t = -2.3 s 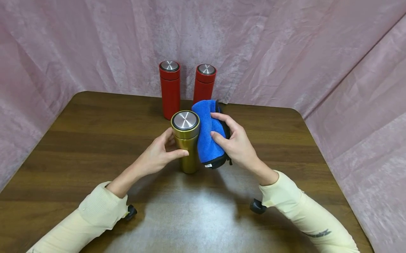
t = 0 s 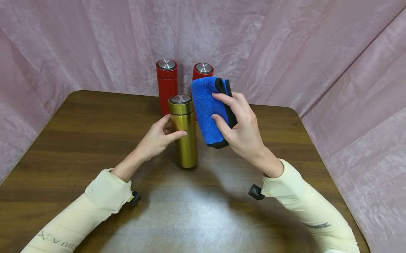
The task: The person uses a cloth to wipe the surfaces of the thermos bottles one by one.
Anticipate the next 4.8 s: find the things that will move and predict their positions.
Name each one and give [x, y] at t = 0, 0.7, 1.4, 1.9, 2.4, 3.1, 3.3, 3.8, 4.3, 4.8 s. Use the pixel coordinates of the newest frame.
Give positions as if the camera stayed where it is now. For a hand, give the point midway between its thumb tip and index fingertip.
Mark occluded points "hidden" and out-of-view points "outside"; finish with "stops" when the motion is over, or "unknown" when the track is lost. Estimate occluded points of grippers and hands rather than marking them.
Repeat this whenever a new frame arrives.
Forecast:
blue cloth with black trim: [213, 112] [202, 123] [203, 153] [210, 175] [217, 173] [218, 139] [218, 131] [208, 133] [205, 150] [207, 171]
right hand: [211, 106] [197, 122] [198, 150] [202, 171] [205, 166] [209, 128] [212, 121] [204, 128] [200, 147] [201, 167]

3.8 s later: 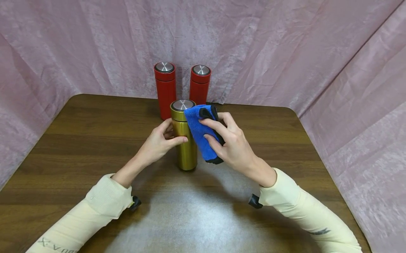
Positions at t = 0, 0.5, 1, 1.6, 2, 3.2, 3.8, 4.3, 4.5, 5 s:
gold thermos bottle: [185, 136] [183, 135] [184, 134] [186, 133] [186, 132] [187, 133] [187, 134] [180, 131] [172, 127] [155, 116]
blue cloth with black trim: [206, 134] [203, 150] [206, 171] [209, 175] [194, 166] [196, 171] [192, 184] [196, 186] [203, 185] [219, 169]
left hand: [183, 129] [182, 128] [183, 127] [184, 125] [184, 125] [185, 126] [184, 127] [177, 124] [168, 121] [146, 111]
right hand: [201, 129] [198, 147] [200, 167] [200, 171] [188, 158] [191, 154] [187, 169] [191, 171] [198, 171] [219, 155]

